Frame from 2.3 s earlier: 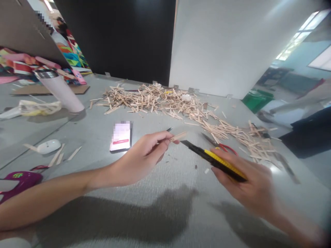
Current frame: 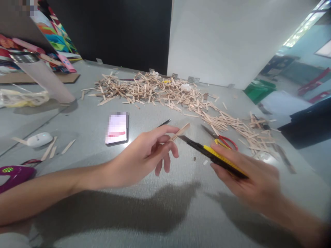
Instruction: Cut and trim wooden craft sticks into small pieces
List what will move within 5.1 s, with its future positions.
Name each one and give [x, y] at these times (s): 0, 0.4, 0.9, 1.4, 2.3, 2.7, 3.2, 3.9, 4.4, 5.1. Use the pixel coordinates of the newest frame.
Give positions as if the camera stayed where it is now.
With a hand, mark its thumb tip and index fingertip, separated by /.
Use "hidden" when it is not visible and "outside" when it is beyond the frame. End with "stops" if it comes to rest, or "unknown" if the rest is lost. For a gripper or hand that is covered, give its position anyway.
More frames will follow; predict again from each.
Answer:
yellow and black utility knife: [213, 155] [206, 155] [197, 159] [196, 160] [191, 156] [190, 155] [189, 154] [206, 149] [216, 156] [209, 162]
wooden craft stick: [180, 132] [181, 142] [179, 153] [178, 156] [176, 154] [175, 153] [176, 153] [177, 141] [165, 120] [185, 141]
left hand: [174, 143]/[182, 135] [175, 144]/[184, 143] [177, 154]/[170, 160] [176, 155]/[170, 161] [174, 153]/[170, 156] [172, 153]/[169, 155] [173, 151]/[169, 154] [178, 144]/[183, 138] [161, 125]/[166, 119] [177, 148]/[186, 149]
right hand: [217, 162]/[208, 148] [213, 163]/[201, 155] [197, 160]/[199, 160] [196, 161]/[198, 161] [197, 154]/[198, 158] [196, 156]/[197, 158] [193, 154]/[196, 156] [215, 144]/[211, 144] [215, 156]/[215, 149] [214, 163]/[208, 153]

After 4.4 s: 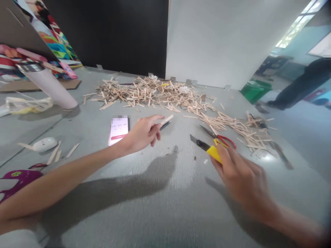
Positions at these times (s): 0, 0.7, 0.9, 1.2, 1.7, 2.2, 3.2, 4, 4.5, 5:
yellow and black utility knife: [214, 153] [208, 159] [208, 159] [207, 159] [206, 161] [211, 161] [209, 165] [201, 159] [197, 162] [194, 160]
wooden craft stick: [165, 121] [185, 140] [187, 143] [186, 144] [186, 146] [188, 143] [187, 139] [185, 148] [182, 157] [182, 158]
left hand: [162, 126]/[166, 120] [178, 146]/[186, 148] [178, 148]/[187, 146] [179, 148]/[188, 145] [177, 150]/[189, 146] [180, 148]/[179, 161] [180, 148]/[178, 160] [183, 153]/[176, 161] [178, 160]/[173, 168] [176, 163]/[168, 167]
right hand: [214, 153]/[213, 147] [213, 160]/[207, 150] [213, 160]/[206, 150] [216, 159]/[205, 150] [216, 162]/[204, 154] [210, 165]/[204, 157] [199, 161]/[205, 175] [213, 163]/[200, 155] [201, 161]/[201, 162] [199, 158]/[202, 163]

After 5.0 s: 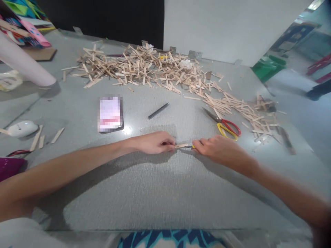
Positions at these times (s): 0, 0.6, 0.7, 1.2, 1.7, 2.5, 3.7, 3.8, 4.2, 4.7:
yellow and black utility knife: [194, 147] [188, 149] [190, 147] [192, 146] [206, 148] [196, 137] [197, 138] stops
wooden craft stick: [182, 145] [182, 146] [181, 145] [182, 146] [182, 144] [177, 122] [182, 125] [182, 125] [182, 127] [183, 130]
left hand: [175, 150]/[167, 154] [175, 150]/[167, 154] [175, 150]/[167, 154] [175, 151]/[168, 154] [177, 148]/[173, 152] [176, 131]/[174, 138] [175, 134]/[175, 139] stops
right hand: [200, 145]/[202, 149] [203, 147]/[200, 152] [201, 146]/[200, 151] [202, 146]/[201, 151] [208, 152]/[214, 156] [193, 137]/[198, 140] [198, 137]/[203, 140] [199, 137]/[204, 141] [202, 136]/[204, 141] [203, 139]/[205, 141]

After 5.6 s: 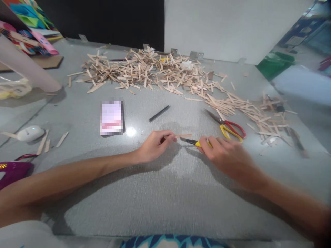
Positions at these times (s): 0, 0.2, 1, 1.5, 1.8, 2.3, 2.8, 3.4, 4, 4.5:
yellow and black utility knife: [199, 144] [198, 144] [194, 144] [194, 143] [193, 143] [192, 144] [192, 143] [202, 143] stops
left hand: [175, 135]/[174, 144] [175, 135]/[173, 145] [176, 136]/[171, 147] [177, 136]/[171, 146] [177, 136]/[170, 146] [176, 136]/[171, 146] [177, 136]/[173, 146] [173, 135]/[178, 136] [174, 137]/[177, 133] [176, 138]/[181, 137]
right hand: [205, 142]/[207, 144] [203, 143]/[206, 146] [204, 144]/[202, 149] [202, 143]/[201, 147] [203, 143]/[201, 148] [203, 145]/[200, 148] [202, 147]/[198, 149] [195, 142]/[203, 151] [195, 143]/[206, 155] [194, 144]/[204, 155]

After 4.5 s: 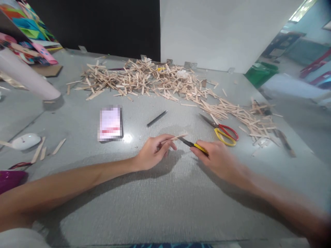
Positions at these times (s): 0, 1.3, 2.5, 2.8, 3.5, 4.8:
yellow and black utility knife: [197, 147] [196, 148] [191, 150] [190, 150] [188, 153] [196, 149]
wooden craft stick: [179, 136] [177, 135] [172, 132] [171, 133] [171, 133] [176, 137]
left hand: [173, 141]/[178, 141] [172, 143]/[178, 139] [174, 143]/[175, 133] [173, 142]/[174, 136] [173, 145]/[175, 135] [174, 148]/[180, 138]
right hand: [191, 147]/[201, 157] [190, 148]/[196, 152] [188, 154]/[191, 160] [188, 154]/[191, 161] [187, 157]/[185, 159] [194, 153]/[202, 163]

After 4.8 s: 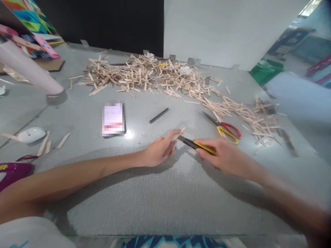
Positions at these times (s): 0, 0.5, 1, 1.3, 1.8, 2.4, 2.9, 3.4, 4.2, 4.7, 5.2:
yellow and black utility knife: [199, 146] [219, 139] [212, 150] [207, 149] [202, 148] [195, 148] [195, 148] [195, 148] [204, 148] stops
wooden craft stick: [179, 134] [180, 126] [189, 135] [185, 136] [183, 138] [180, 142] [179, 144] [179, 144] [175, 125] [180, 107] [181, 106]
red and yellow scissors: [220, 125] [220, 125] [220, 125] [220, 125] [220, 125] [220, 125] [220, 125] [220, 125] [220, 125] [224, 118] hidden
left hand: [177, 145]/[182, 135] [171, 133]/[184, 127] [179, 137]/[177, 136] [176, 133]/[175, 137] [175, 135]/[175, 140] [176, 142]/[173, 144] [175, 142]/[174, 146] [175, 142]/[174, 147] [169, 124]/[167, 127] [166, 108]/[167, 119] [170, 107]/[173, 116]
right hand: [196, 149]/[205, 160] [214, 139]/[217, 152] [217, 155]/[204, 145] [212, 154]/[202, 145] [205, 152]/[196, 144] [196, 151]/[192, 149] [194, 150]/[191, 152] [195, 150]/[191, 153] [208, 136]/[209, 138] [227, 128]/[231, 132] unknown

